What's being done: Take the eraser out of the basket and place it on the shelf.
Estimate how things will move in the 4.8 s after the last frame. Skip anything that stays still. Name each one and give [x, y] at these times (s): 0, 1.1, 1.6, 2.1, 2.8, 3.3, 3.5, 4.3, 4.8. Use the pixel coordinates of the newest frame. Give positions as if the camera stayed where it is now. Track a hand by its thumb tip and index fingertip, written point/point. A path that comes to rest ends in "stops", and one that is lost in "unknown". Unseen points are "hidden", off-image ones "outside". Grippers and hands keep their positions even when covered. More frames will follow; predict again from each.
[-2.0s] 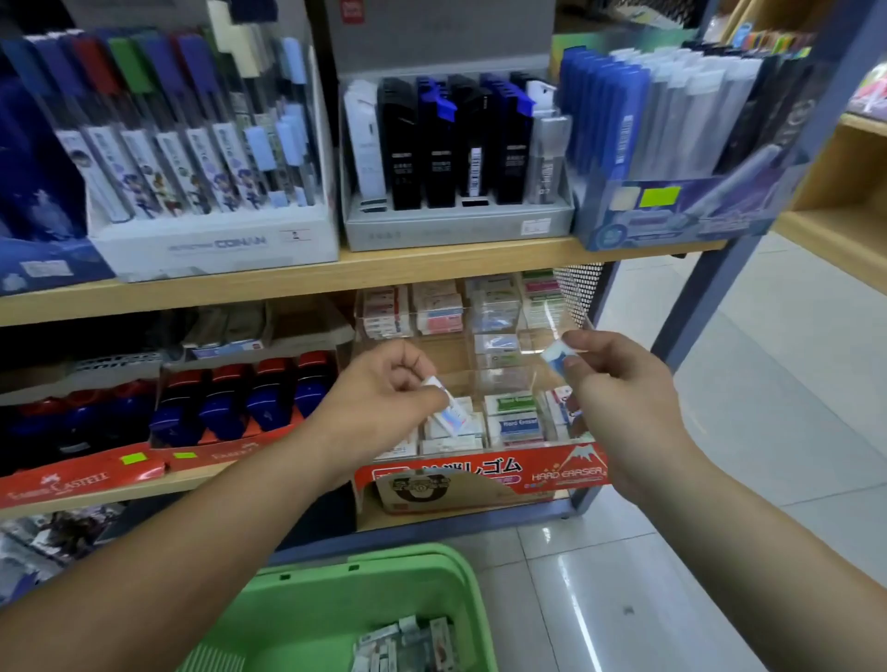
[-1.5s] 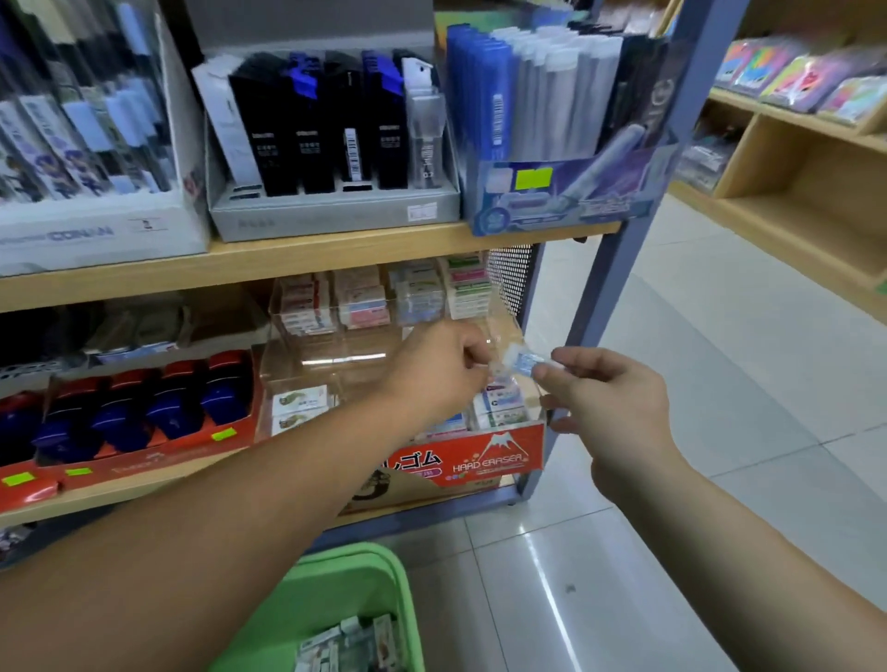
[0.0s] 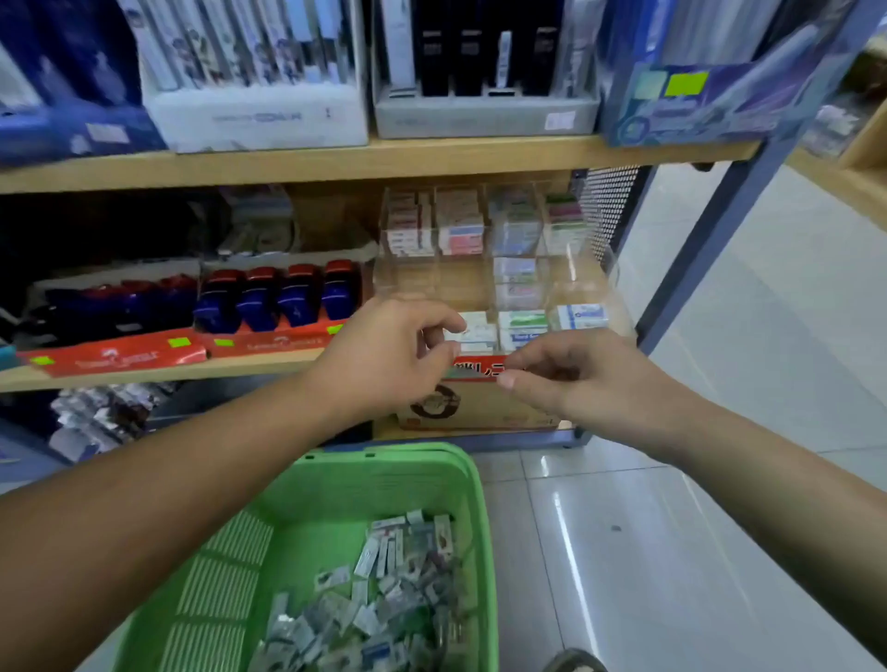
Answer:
handful of white erasers: hidden hidden [351, 602] [337, 574] [219, 490] [303, 417] [329, 413] [383, 377] [418, 289]
handful of assorted erasers: hidden hidden [374, 572] [367, 542] [312, 481] [378, 414] [390, 406] [491, 321] [542, 302]
pale green eraser: hidden hidden hidden hidden [317, 468] [383, 422] [396, 437] [454, 341] [452, 316]
left hand: [455, 340]/[463, 329] [322, 648]/[332, 567] [354, 641]/[351, 573] [347, 597]/[349, 569] [260, 503]/[264, 426] [343, 421]/[333, 367] [374, 413]/[362, 363] [411, 335]/[418, 329] [443, 297]/[441, 294]
right hand: [499, 374]/[499, 376] [360, 671]/[354, 566] [380, 584]/[373, 558] [360, 561]/[352, 540] [284, 501]/[294, 491] [330, 368]/[331, 368] [341, 378]/[350, 365] [450, 312]/[470, 294] [517, 269]/[515, 274]

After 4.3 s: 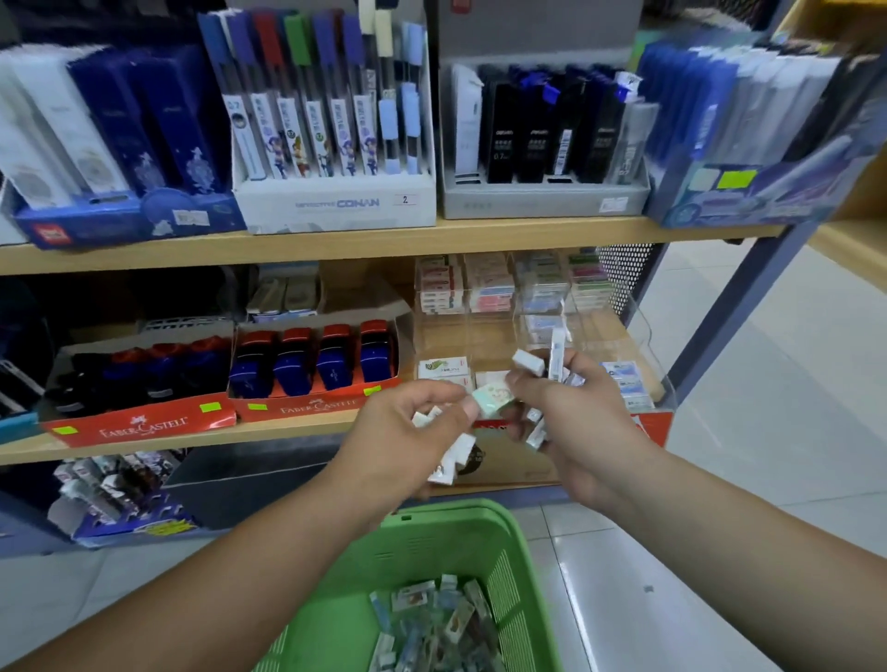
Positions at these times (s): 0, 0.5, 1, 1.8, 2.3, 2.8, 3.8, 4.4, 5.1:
handful of white erasers: [446, 443] [466, 350] [469, 365] [473, 392] [430, 385] [417, 392] [424, 341] [382, 386] [477, 379]
handful of assorted erasers: [546, 384] [595, 365] [602, 369] [546, 382] [498, 359] [529, 358] [530, 349] [520, 353] [602, 337]
pale green eraser: [492, 398] [484, 370] [497, 376] stops
pale green eraser: hidden hidden hidden hidden hidden hidden hidden [454, 354] [511, 399]
left hand: [475, 401]/[477, 393] [490, 357]/[489, 355] [509, 355]/[508, 359] [487, 328]/[502, 332] [460, 369]/[469, 358] [435, 367]/[433, 349] [434, 304]/[441, 312] [424, 316]/[431, 344] [500, 388]/[499, 390]
right hand: [505, 375]/[522, 357] [570, 334]/[566, 337] [574, 338]/[571, 341] [502, 388]/[510, 364] [462, 378]/[474, 357] [495, 363]/[506, 352] [493, 358]/[504, 343] [475, 358]/[484, 348] [556, 340]/[566, 325]

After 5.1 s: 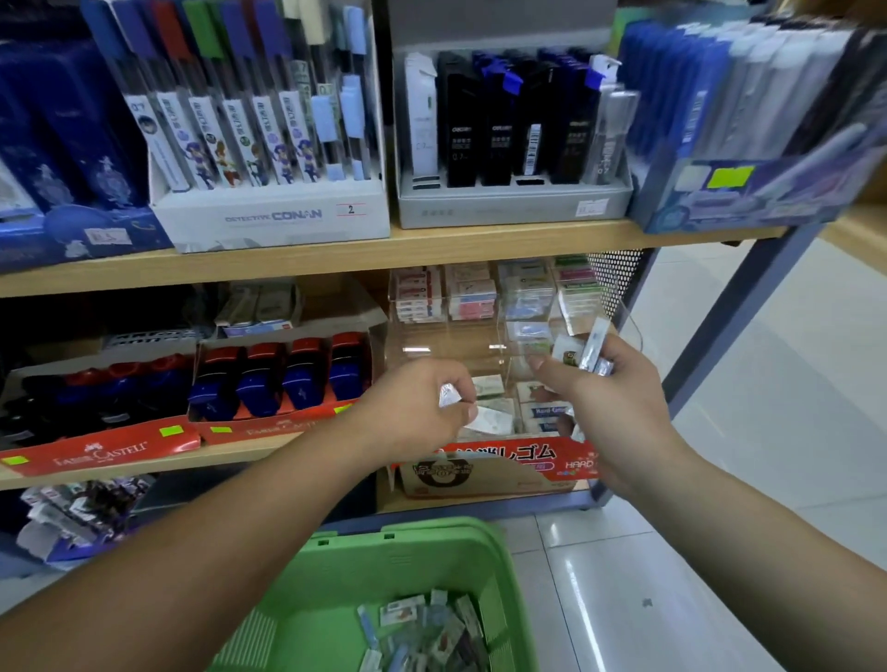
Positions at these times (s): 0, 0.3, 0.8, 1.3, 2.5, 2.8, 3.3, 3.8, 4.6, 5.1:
handful of white erasers: [450, 398] [426, 415] [398, 437] hidden hidden hidden hidden hidden hidden hidden
handful of assorted erasers: [585, 352] [554, 378] [531, 372] [521, 358] [515, 364] [512, 367] [510, 366] [511, 364] [473, 389] [503, 366]
white eraser with fruit picture: hidden [461, 380] [470, 382] [466, 372] [420, 355] [422, 354] [413, 353] [425, 355] stops
white eraser with fruit picture: hidden hidden hidden hidden hidden hidden hidden hidden [405, 385] [391, 327]
left hand: [476, 408]/[474, 410] [466, 365]/[486, 333] [461, 353]/[488, 344] [416, 371]/[437, 348] [419, 337]/[422, 336] [416, 339]/[431, 333] [443, 296]/[436, 323] [420, 346]/[435, 341] [411, 357]/[435, 299] [379, 317]/[377, 309]
right hand: [534, 355]/[545, 338] [501, 383]/[512, 370] [480, 380]/[489, 364] [476, 370]/[485, 355] [466, 363]/[479, 355] [463, 365]/[478, 356] [461, 364]/[475, 354] [462, 363]/[474, 353] [414, 392]/[422, 376] [452, 366]/[464, 357]

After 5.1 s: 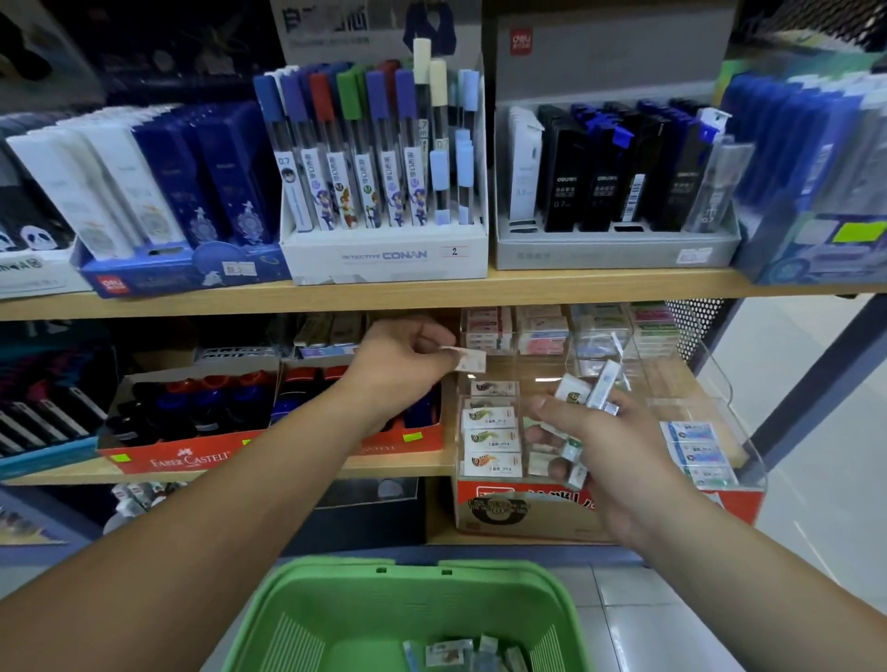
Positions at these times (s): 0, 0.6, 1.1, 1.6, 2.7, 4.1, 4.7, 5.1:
handful of assorted erasers: [585, 409] [589, 423] [586, 424] [576, 422] [579, 447] [763, 507] [756, 503] [771, 510]
white eraser with fruit picture: [467, 360] [497, 369] [495, 374] [501, 370] hidden [520, 377] stops
blue-sleeved hard eraser: hidden hidden hidden hidden [557, 404] [633, 447] [635, 451] [637, 454]
white eraser with green stripe: hidden hidden hidden hidden hidden [720, 449] [700, 430] [680, 417]
left hand: [457, 350]/[455, 342] [466, 362]/[477, 372] [479, 362]/[496, 360] [500, 359]/[504, 360] [528, 358]/[538, 366] [603, 430]/[618, 442] [670, 411]/[682, 406] [673, 427]/[692, 414]
right hand: [531, 405]/[542, 396] [545, 416]/[547, 400] [545, 422]/[556, 396] [532, 421]/[549, 392] [552, 396]/[538, 420] [711, 441]/[698, 420] [714, 446]/[699, 399] [716, 398]/[688, 428]

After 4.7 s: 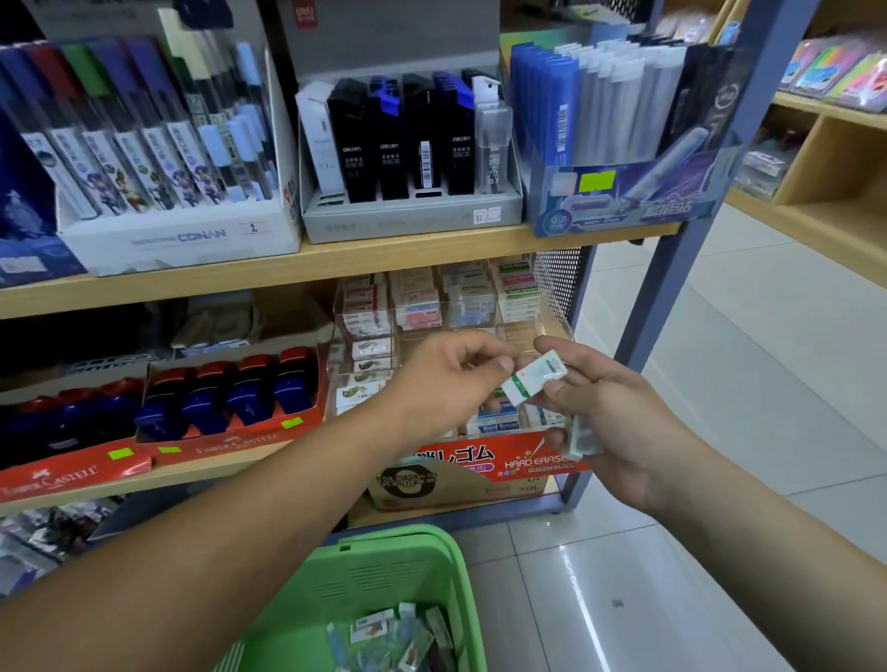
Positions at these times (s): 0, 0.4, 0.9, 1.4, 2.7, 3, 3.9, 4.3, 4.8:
handful of assorted erasers: [579, 434] [578, 436] [549, 422] [445, 396] [606, 349] [609, 360] hidden hidden hidden
white eraser with green stripe: [534, 377] [508, 366] [433, 351] [367, 349] [511, 333] [541, 350] hidden hidden hidden
white wrapped eraser: hidden hidden hidden hidden hidden hidden [585, 372] [506, 373] [353, 340]
pale lilac wrapped eraser: hidden hidden hidden hidden hidden hidden hidden [604, 404] [458, 371]
left hand: [506, 363]/[519, 357] [503, 376]/[520, 363] [418, 358]/[422, 337] [344, 343]/[353, 338] [490, 329]/[491, 324] [528, 343]/[538, 339] [548, 375]/[569, 352] [514, 384]/[517, 363] [357, 345]/[347, 333]
right hand: [546, 389]/[533, 349] [528, 345]/[518, 375] [524, 397]/[513, 382] [417, 377]/[430, 359] [594, 332]/[609, 320] [606, 341]/[622, 331] [619, 356]/[606, 349] [590, 365]/[569, 348] [428, 361]/[453, 333]

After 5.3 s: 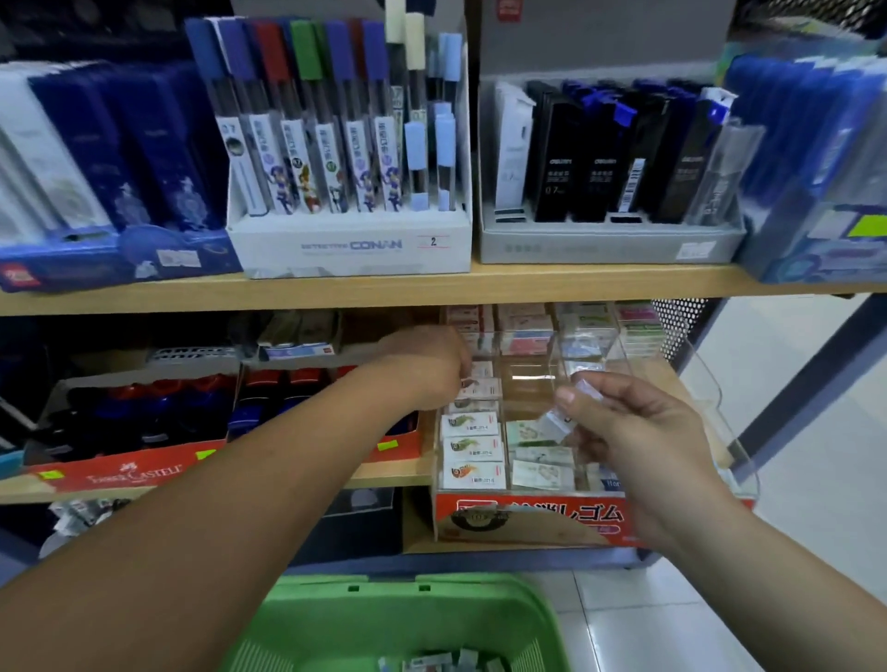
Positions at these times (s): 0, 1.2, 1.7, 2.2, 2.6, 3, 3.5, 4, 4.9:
pale lilac wrapped eraser: [570, 407] [603, 382] [602, 381] [589, 384] [589, 384] hidden hidden hidden hidden
left hand: [461, 375]/[473, 372] [587, 371]/[598, 366] [578, 374]/[598, 367] [575, 374]/[587, 352] [473, 643]/[462, 605] outside outside outside outside
right hand: [556, 398]/[568, 386] [696, 388]/[688, 370] [687, 398]/[679, 378] [636, 427]/[625, 420] outside outside outside outside outside

